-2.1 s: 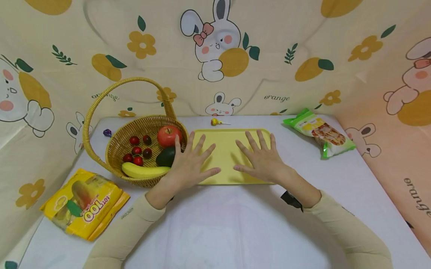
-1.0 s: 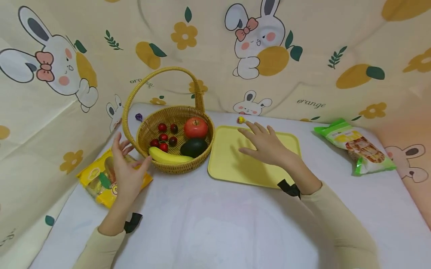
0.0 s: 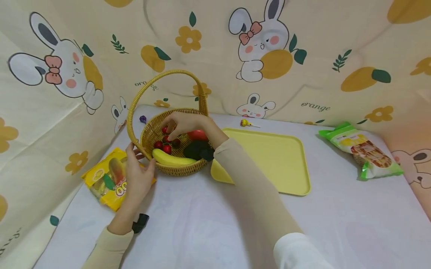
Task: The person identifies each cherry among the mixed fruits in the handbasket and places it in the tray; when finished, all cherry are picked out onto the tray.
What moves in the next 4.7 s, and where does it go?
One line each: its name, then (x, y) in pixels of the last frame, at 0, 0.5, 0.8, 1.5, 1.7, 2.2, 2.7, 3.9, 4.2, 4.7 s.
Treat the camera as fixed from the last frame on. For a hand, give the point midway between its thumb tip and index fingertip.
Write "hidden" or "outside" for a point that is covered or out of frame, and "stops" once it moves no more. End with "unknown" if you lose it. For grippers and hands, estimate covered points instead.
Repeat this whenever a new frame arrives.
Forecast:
dark red cherry: (176, 143) (176, 146) (177, 148) (177, 152) (179, 140) (232, 134) (226, 136) stops
right hand: (169, 133) (172, 143) (174, 150) (179, 151) (183, 141) (234, 132) (229, 136) (165, 144) (167, 146) (169, 149)

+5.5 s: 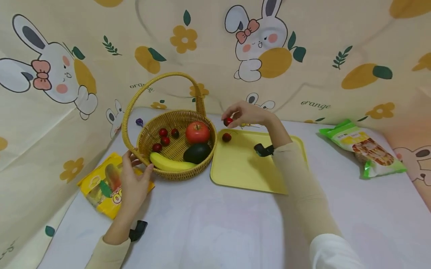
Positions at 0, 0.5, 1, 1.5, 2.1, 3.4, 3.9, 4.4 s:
red cherry: (228, 121) (242, 136) stops
red cherry: (157, 148) (157, 148) (157, 148) (157, 148) hidden (191, 120) (256, 129) (261, 138)
right hand: (228, 124) (244, 137) (235, 125) (169, 127) (153, 147) (192, 122) (257, 129) (262, 139)

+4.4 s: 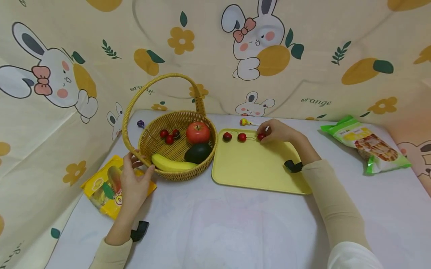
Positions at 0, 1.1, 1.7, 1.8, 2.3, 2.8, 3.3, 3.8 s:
red cherry: (169, 140) (169, 140) (166, 150) (166, 153) (169, 157) (213, 133) (234, 145) (231, 150)
right hand: (262, 138) (164, 132) (164, 147) (165, 149) (169, 153) (215, 134) (236, 148) (232, 151)

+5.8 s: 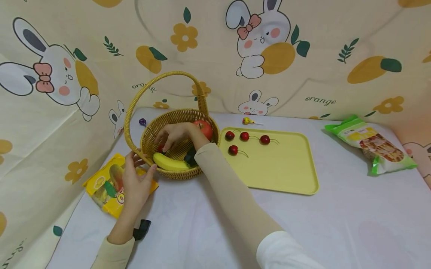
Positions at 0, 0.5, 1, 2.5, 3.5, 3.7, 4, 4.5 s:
red cherry: (160, 148) (164, 149) (166, 151) (252, 152) stops
right hand: (163, 148) (167, 149) (169, 153) (254, 153) (256, 153) (254, 152) (237, 140) (170, 124)

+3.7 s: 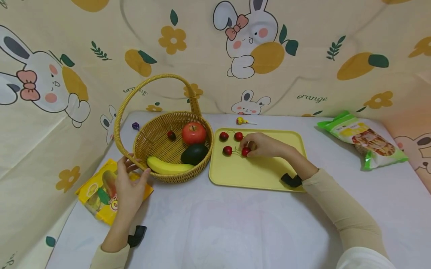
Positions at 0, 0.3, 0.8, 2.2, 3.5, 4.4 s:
dark red cherry: (171, 136) (171, 136) (171, 136) (163, 156) (234, 130) (262, 151)
right hand: (248, 152) (230, 140) (162, 127) (164, 154) (235, 134) (265, 153)

